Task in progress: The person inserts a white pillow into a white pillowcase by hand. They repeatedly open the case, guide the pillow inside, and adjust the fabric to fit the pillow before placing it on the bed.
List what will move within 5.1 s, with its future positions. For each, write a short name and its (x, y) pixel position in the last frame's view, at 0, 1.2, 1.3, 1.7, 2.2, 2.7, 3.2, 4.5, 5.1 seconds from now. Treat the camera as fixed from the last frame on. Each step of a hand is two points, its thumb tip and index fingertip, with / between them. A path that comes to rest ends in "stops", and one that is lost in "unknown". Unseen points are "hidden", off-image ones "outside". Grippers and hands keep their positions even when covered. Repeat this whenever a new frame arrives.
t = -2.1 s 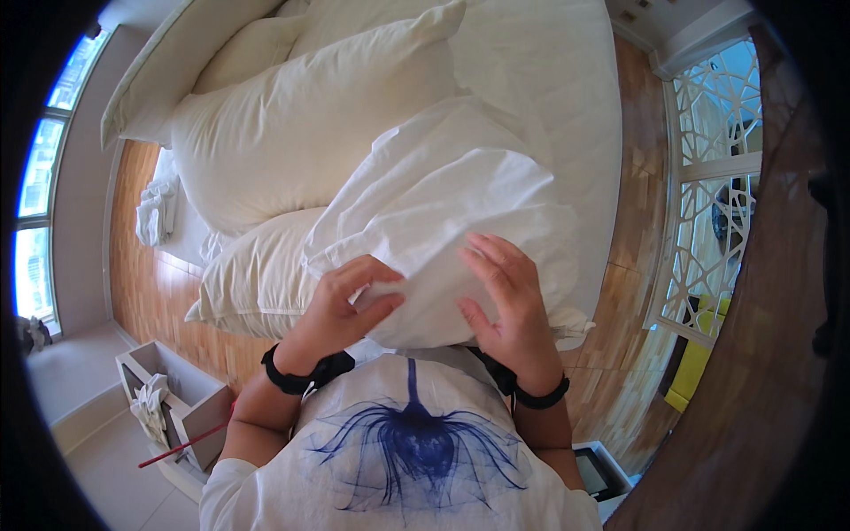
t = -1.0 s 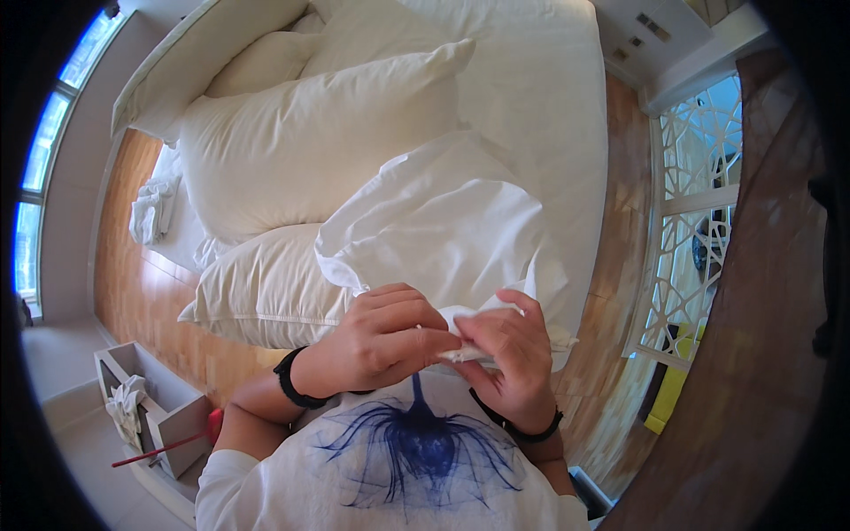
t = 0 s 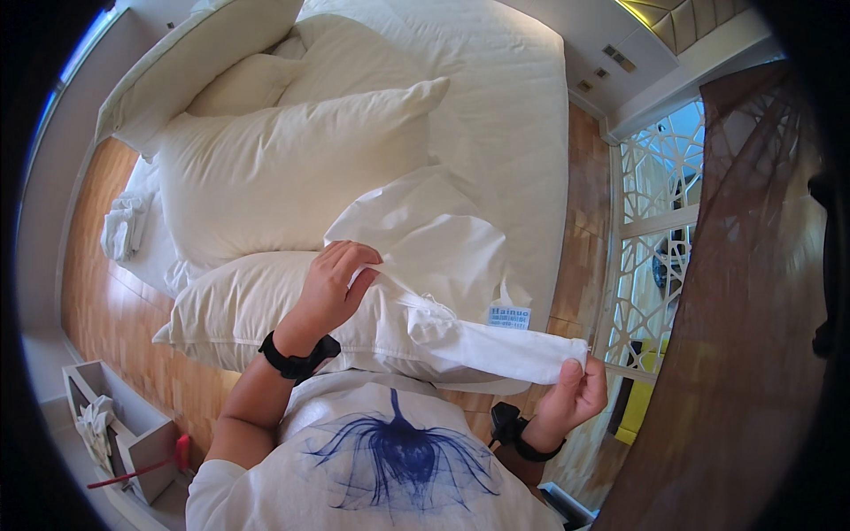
white pillowcase: (436, 272) (433, 274) (406, 269) (351, 279) (314, 310) (309, 304) (331, 302) (348, 296) (357, 298)
left hand: (375, 273)/(374, 265) (345, 280)/(330, 272) (305, 245)/(296, 244) (285, 213)/(259, 213) (79, 312)/(61, 266) (55, 258)/(65, 231) (214, 326)/(205, 319) (296, 306)/(294, 288) (262, 315)/(262, 304)
right hand: (568, 364)/(571, 350) (459, 289)/(476, 281) (437, 291)/(464, 262) (387, 302)/(408, 274) (482, 297)/(490, 299) (418, 334)/(433, 295) (410, 311)/(415, 297) (417, 345)/(416, 329) (438, 354)/(447, 347)

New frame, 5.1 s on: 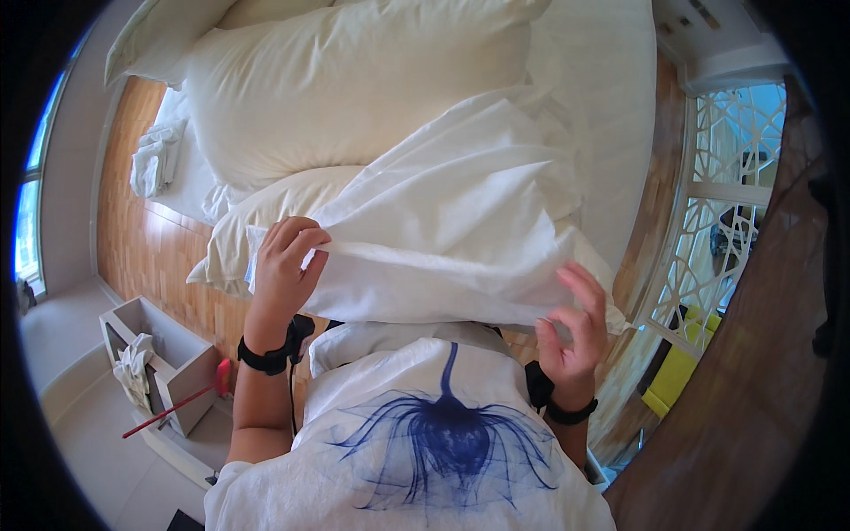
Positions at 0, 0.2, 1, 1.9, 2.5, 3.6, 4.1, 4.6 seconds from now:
white pillowcase: (445, 232) (439, 231) (506, 186) (379, 227) (373, 236) (461, 216) (472, 233) (477, 234)
left hand: (323, 251)/(322, 239) (328, 270)/(324, 252) (516, 268)/(546, 195) (108, 190)/(113, 189) (163, 203)/(159, 194) (467, 313)/(475, 248) (399, 266)/(430, 246) (282, 224)/(308, 189)
right hand: (542, 314)/(557, 310) (541, 277)/(559, 257) (550, 276)/(557, 273) (543, 215)/(550, 207) (584, 216)/(587, 202) (510, 290)/(520, 278) (561, 271)/(567, 258) (592, 314)/(608, 310)

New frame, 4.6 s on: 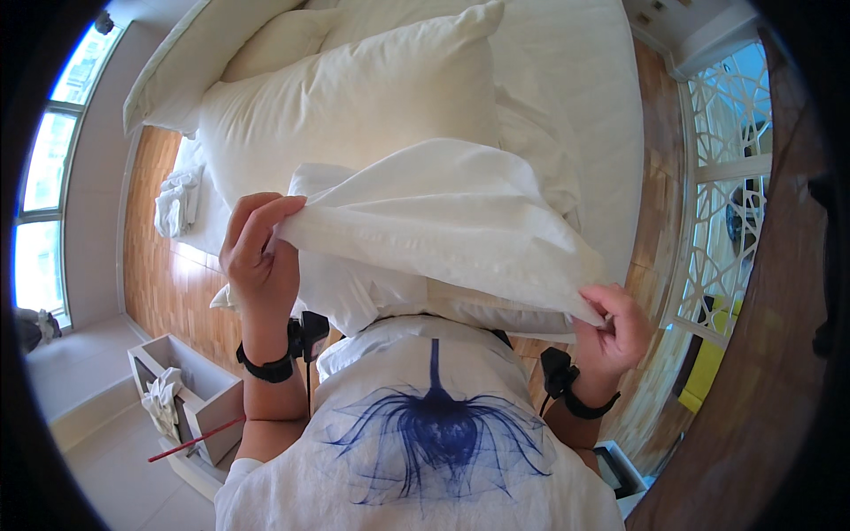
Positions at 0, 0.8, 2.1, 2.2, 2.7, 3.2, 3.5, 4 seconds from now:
white pillowcase: (432, 226) (452, 237) (435, 245) (434, 244) (419, 250) (417, 246) (407, 249) (421, 244)
left hand: (278, 236)/(294, 204) (454, 323)/(456, 280) (326, 281)/(312, 259) (310, 288)/(299, 262) (307, 297)/(296, 281) (361, 284)/(354, 281) (362, 358)/(342, 351) (440, 351)/(445, 332)
right hand: (570, 294)/(582, 286) (569, 340)/(597, 320) (540, 285)/(543, 274) (559, 272)/(556, 261) (543, 288)/(540, 276) (519, 297)/(523, 276) (524, 312)/(536, 282) (451, 331)/(461, 313)

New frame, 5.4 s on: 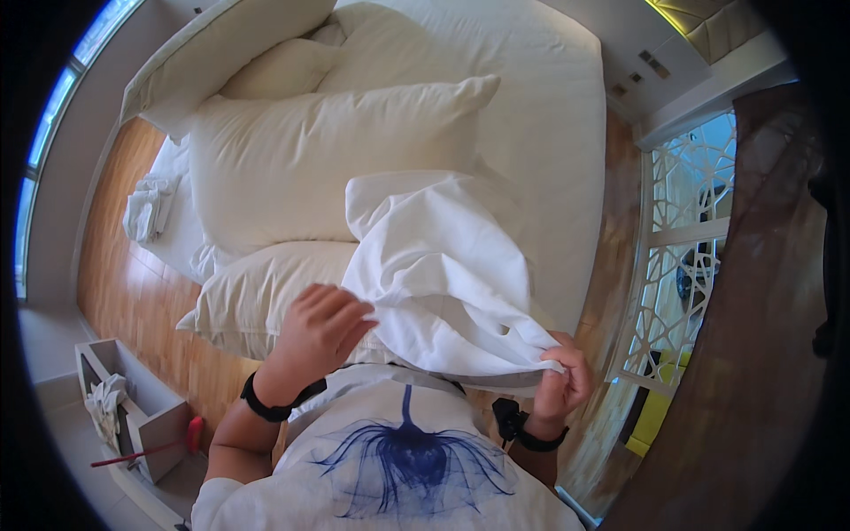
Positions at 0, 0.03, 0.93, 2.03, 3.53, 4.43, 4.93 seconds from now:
white pillowcase: (441, 272) (439, 273) (435, 292) (451, 291) (432, 289) (446, 295) (437, 299)
left hand: (379, 330)/(368, 315) (376, 317)/(364, 303) (303, 211)/(305, 194) (307, 284)/(309, 277) (341, 289)/(332, 280) (321, 301)/(312, 280) (292, 287)/(284, 276)
right hand: (549, 364)/(546, 350) (546, 366)/(544, 353) (584, 353)/(585, 342) (597, 333)/(605, 324) (592, 325)/(593, 311) (630, 305)/(634, 292) (619, 301)/(621, 286)

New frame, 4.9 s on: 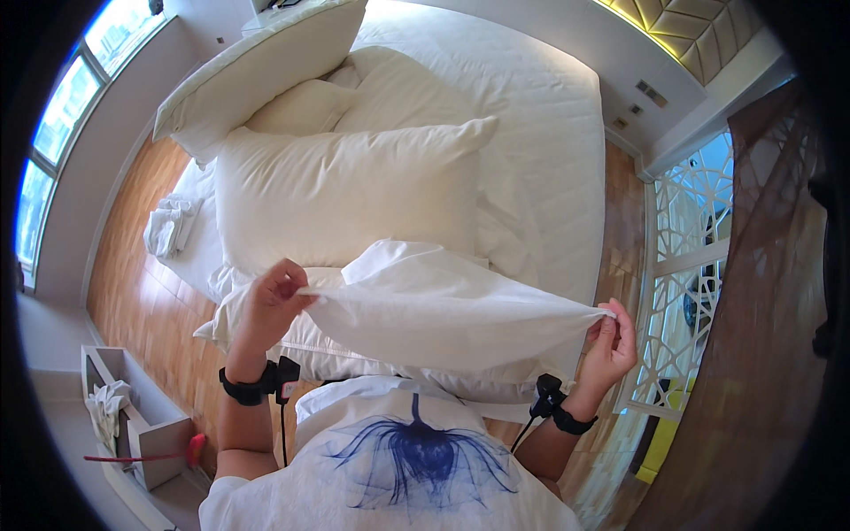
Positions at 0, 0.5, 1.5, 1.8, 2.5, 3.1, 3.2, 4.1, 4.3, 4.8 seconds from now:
white pillowcase: (438, 312) (440, 304) (442, 219) (434, 259) (408, 295) (409, 316) (413, 313) (425, 308) stops
left hand: (310, 298)/(304, 287) (315, 267)/(311, 256) (193, 164)/(192, 153) (251, 231)/(252, 218) (229, 288)/(218, 281) (314, 342)/(313, 314) (383, 335)/(383, 309) (470, 354)/(472, 349) (475, 365)/(477, 359) (477, 365)/(481, 355)
right hand: (609, 315)/(610, 301) (596, 312)/(594, 302) (683, 271)/(698, 261) (632, 280)/(636, 266) (576, 304)/(578, 300) (518, 344)/(517, 336) (515, 348)/(513, 338) (512, 359)/(514, 353) (504, 367)/(511, 358) (494, 368)/(502, 362)

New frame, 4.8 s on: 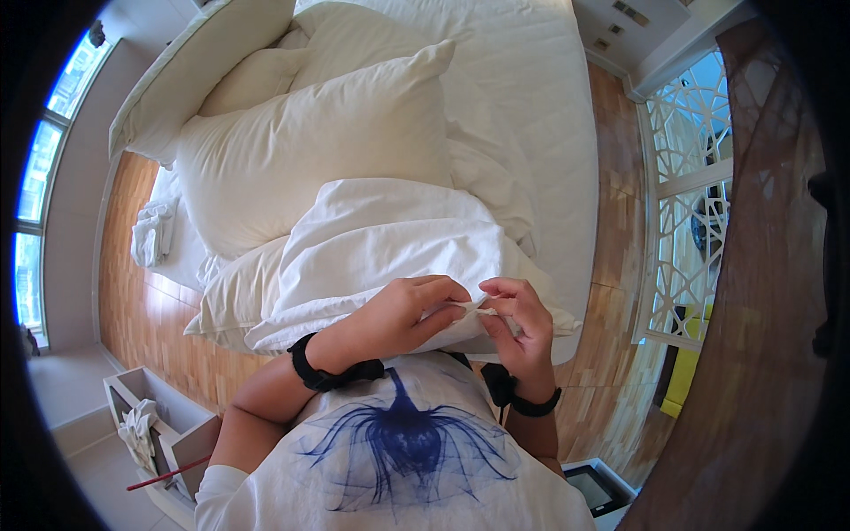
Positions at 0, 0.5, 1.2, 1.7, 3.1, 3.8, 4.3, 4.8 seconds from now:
white pillowcase: (392, 259) (380, 257) (360, 266) (306, 270) (364, 272) (382, 270) (376, 259) (377, 265)
left hand: (457, 316)/(461, 303) (464, 324)/(470, 312) (266, 343)/(266, 326) (190, 321)/(183, 315) (185, 275)/(184, 264) (299, 348)/(286, 281) (364, 352)/(356, 340) (313, 379)/(304, 375)
right hand: (479, 316)/(487, 308) (479, 314)/(486, 299) (550, 284)/(562, 282) (628, 241)/(629, 239) (508, 366)/(509, 361) (427, 364)/(434, 351) (413, 325)/(413, 314) (453, 293)/(448, 285)

